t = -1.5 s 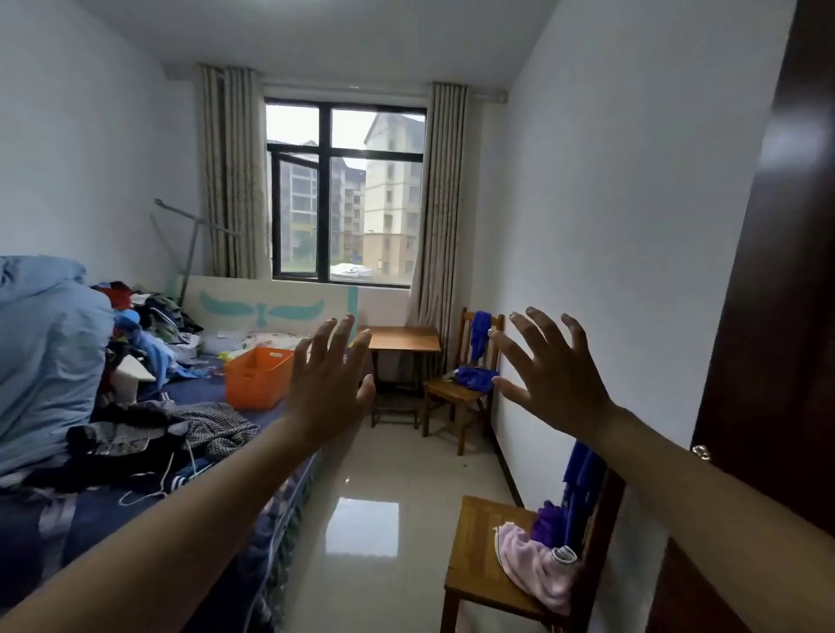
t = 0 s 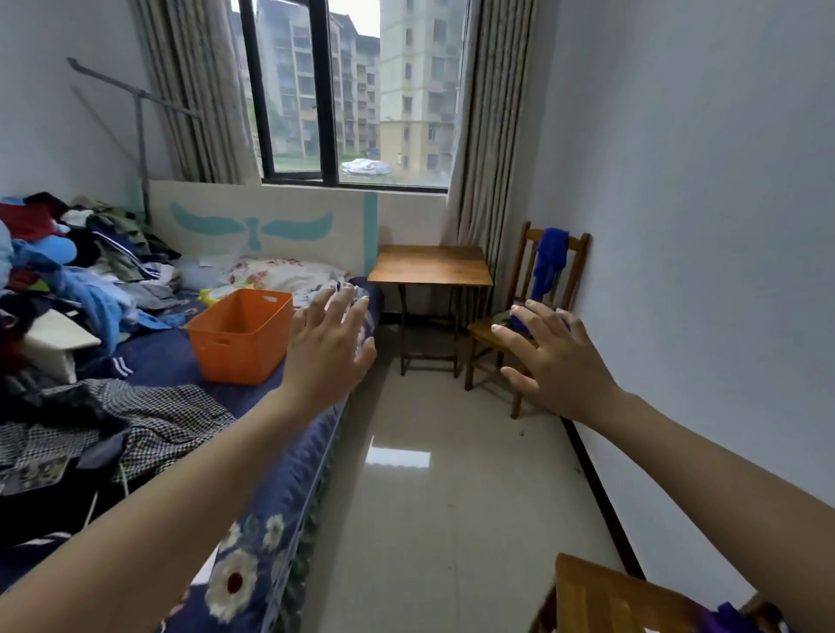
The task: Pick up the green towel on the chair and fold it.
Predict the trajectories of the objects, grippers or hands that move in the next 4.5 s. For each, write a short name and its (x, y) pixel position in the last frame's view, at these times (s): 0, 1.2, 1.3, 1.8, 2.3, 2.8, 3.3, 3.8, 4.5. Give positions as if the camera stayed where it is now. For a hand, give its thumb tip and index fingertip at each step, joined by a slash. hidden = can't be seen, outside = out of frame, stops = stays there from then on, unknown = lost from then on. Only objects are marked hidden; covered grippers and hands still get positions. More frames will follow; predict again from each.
left hand: (368, 340)/(358, 312) (449, 276)/(448, 268) (461, 272)/(460, 268) (462, 285)/(459, 278) (481, 281)/(477, 278) (506, 286)/(500, 286) (499, 291)/(495, 294) (496, 310)/(492, 314) (500, 312)/(497, 316)
right hand: (503, 366)/(502, 324) (531, 291)/(532, 272) (538, 291)/(540, 274) (520, 306)/(521, 292) (531, 297)/(533, 292) (549, 294)/(548, 290) (530, 289)/(527, 288) (513, 297)/(511, 298) (509, 307)/(508, 309)

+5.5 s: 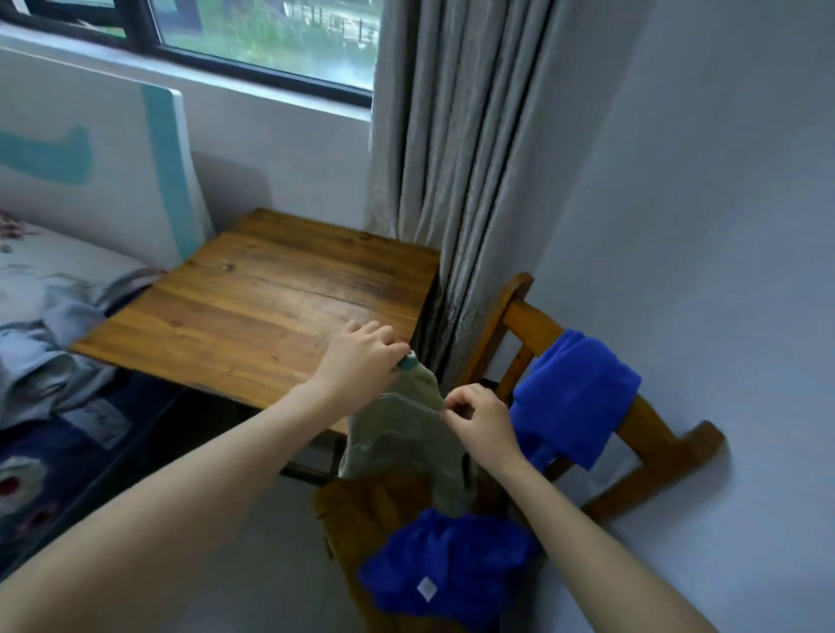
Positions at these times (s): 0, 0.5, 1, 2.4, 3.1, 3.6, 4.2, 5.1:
green striped towel: (404, 431) (325, 485) (313, 480) (405, 376) (433, 581) (434, 619) (417, 567) (420, 566)
left hand: (390, 378)/(397, 366) (371, 332)/(395, 324) (359, 303)/(381, 292) (266, 257)/(240, 211) (328, 513)/(325, 494) (360, 574)/(359, 559) (329, 573)/(334, 567) (352, 547)/(354, 537)
right hand: (437, 405)/(440, 407) (385, 403)/(385, 358) (373, 412)/(371, 354) (637, 225)/(637, 233) (561, 461)/(557, 480) (519, 545)/(520, 566) (495, 511)/(493, 524) (463, 494)/(453, 483)

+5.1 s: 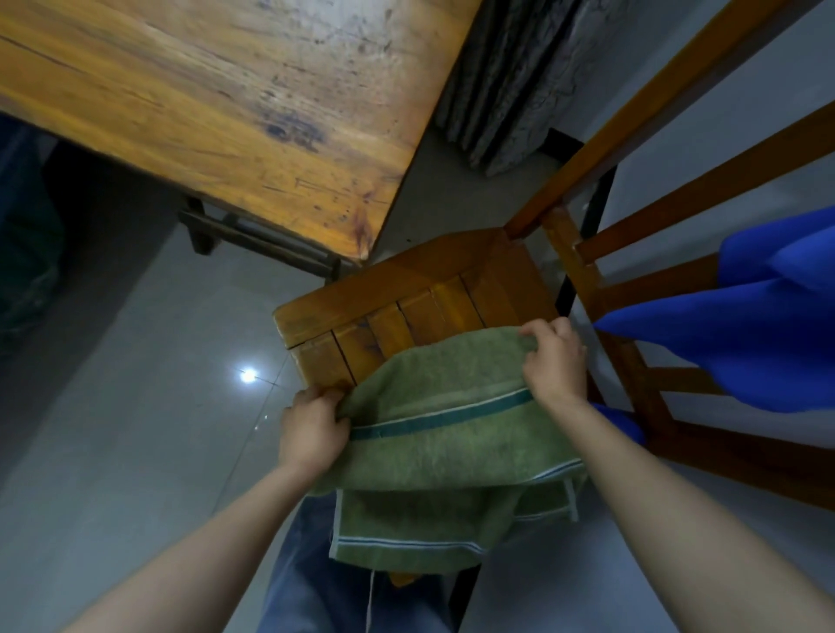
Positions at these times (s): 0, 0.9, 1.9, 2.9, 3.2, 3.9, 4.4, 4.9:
green striped towel: (450, 446) (439, 440) (441, 435) (437, 432) (438, 437) (442, 466) (367, 411) hidden
left hand: (341, 406)/(347, 386) (323, 399)/(321, 367) (295, 339)/(311, 330) (303, 359)/(308, 339) (306, 364)/(300, 359) (131, 400)/(141, 378) unknown
right hand: (538, 348)/(523, 325) (515, 341)/(518, 308) (553, 317)/(553, 320) (535, 326)/(527, 309) (541, 354)/(536, 346) (707, 352)/(701, 352) unknown

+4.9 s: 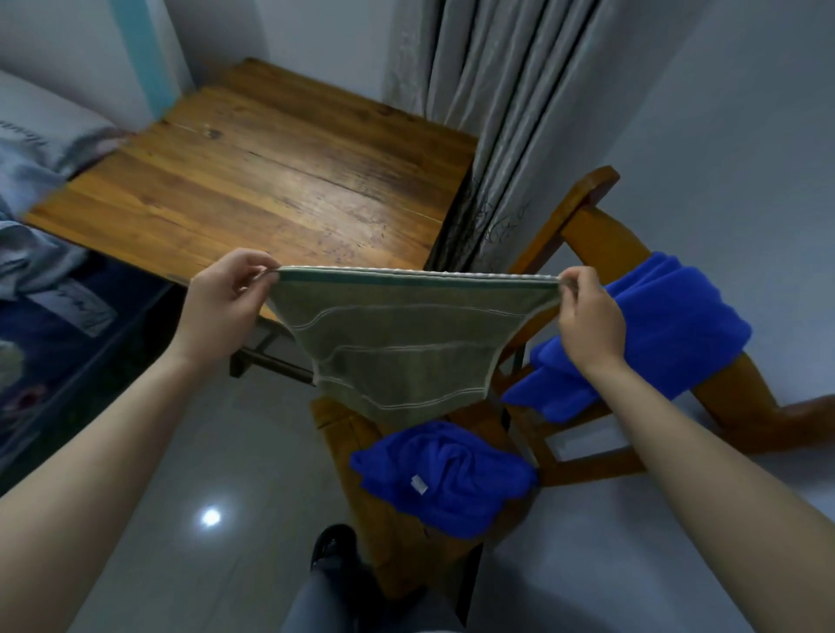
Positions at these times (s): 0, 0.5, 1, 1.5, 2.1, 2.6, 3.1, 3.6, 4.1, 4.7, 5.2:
green striped towel: (407, 339) (433, 408) (419, 492) (418, 476) (413, 480) (415, 479) (415, 477) (421, 478) (385, 477) (381, 477) (381, 488)
left hand: (273, 274)/(278, 263) (307, 389)/(317, 386) (321, 516)/(330, 514) (331, 454)/(340, 453) (330, 437)/(334, 436) (348, 471)/(338, 454) (383, 514)/(377, 480) (373, 482)/(362, 475) (348, 463)/(364, 465) (335, 458)/(318, 450) (353, 583)/(366, 512)
right hand: (564, 279)/(559, 278) (562, 380)/(552, 379) (524, 501)/(516, 503) (509, 446)/(506, 444) (488, 425)/(484, 422) (497, 466)/(506, 455) (485, 488)/(486, 493) (469, 486)/(476, 483) (363, 506)/(372, 502) (369, 513)/(371, 501) (425, 554)/(406, 516)

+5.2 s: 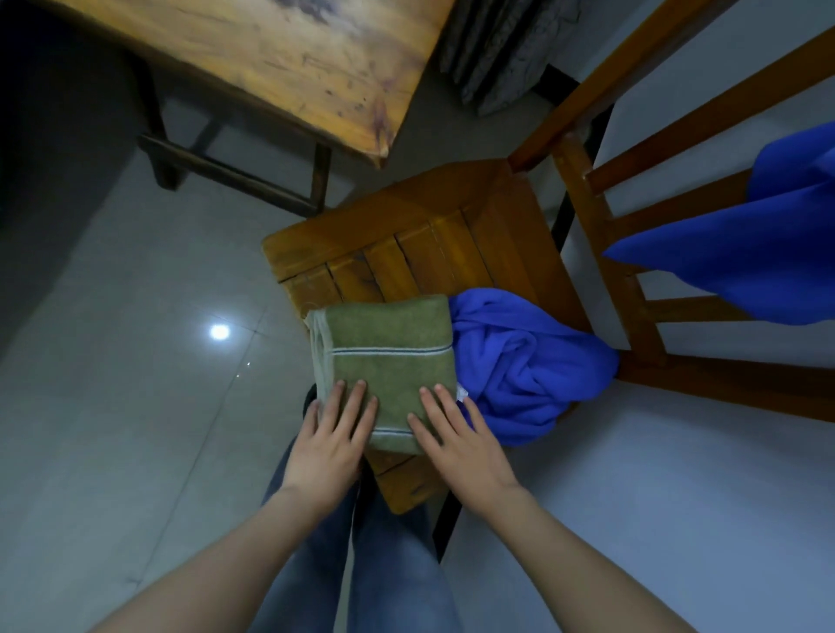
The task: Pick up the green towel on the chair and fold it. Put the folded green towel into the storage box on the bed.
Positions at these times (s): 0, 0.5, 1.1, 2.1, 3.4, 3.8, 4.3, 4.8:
green striped towel: (385, 369) (384, 368) (483, 343) hidden hidden hidden hidden hidden
left hand: (347, 493)/(363, 406) (327, 456)/(368, 404) (318, 423)/(414, 347) unknown
right hand: (447, 460)/(422, 413) (429, 434)/(419, 410) (551, 400)/(534, 374) unknown

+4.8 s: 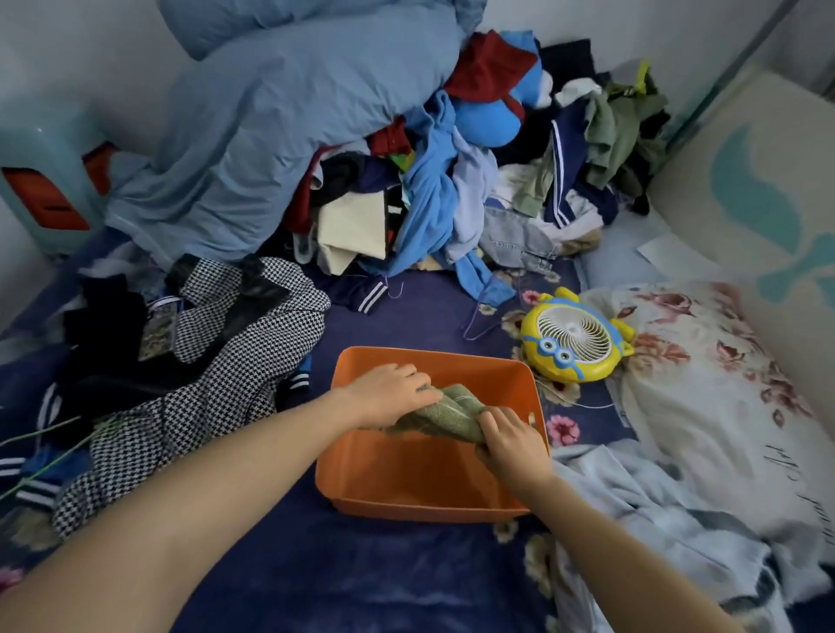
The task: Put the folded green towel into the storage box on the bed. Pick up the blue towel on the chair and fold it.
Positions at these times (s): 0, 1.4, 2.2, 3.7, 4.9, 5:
green striped towel: (444, 415) (386, 443) (380, 468) hidden hidden hidden
left hand: (400, 396)/(441, 383) (371, 483)/(372, 459) (434, 424)/(438, 404) unknown
right hand: (477, 443)/(479, 424) (420, 486)/(410, 464) (524, 477)/(520, 438) unknown

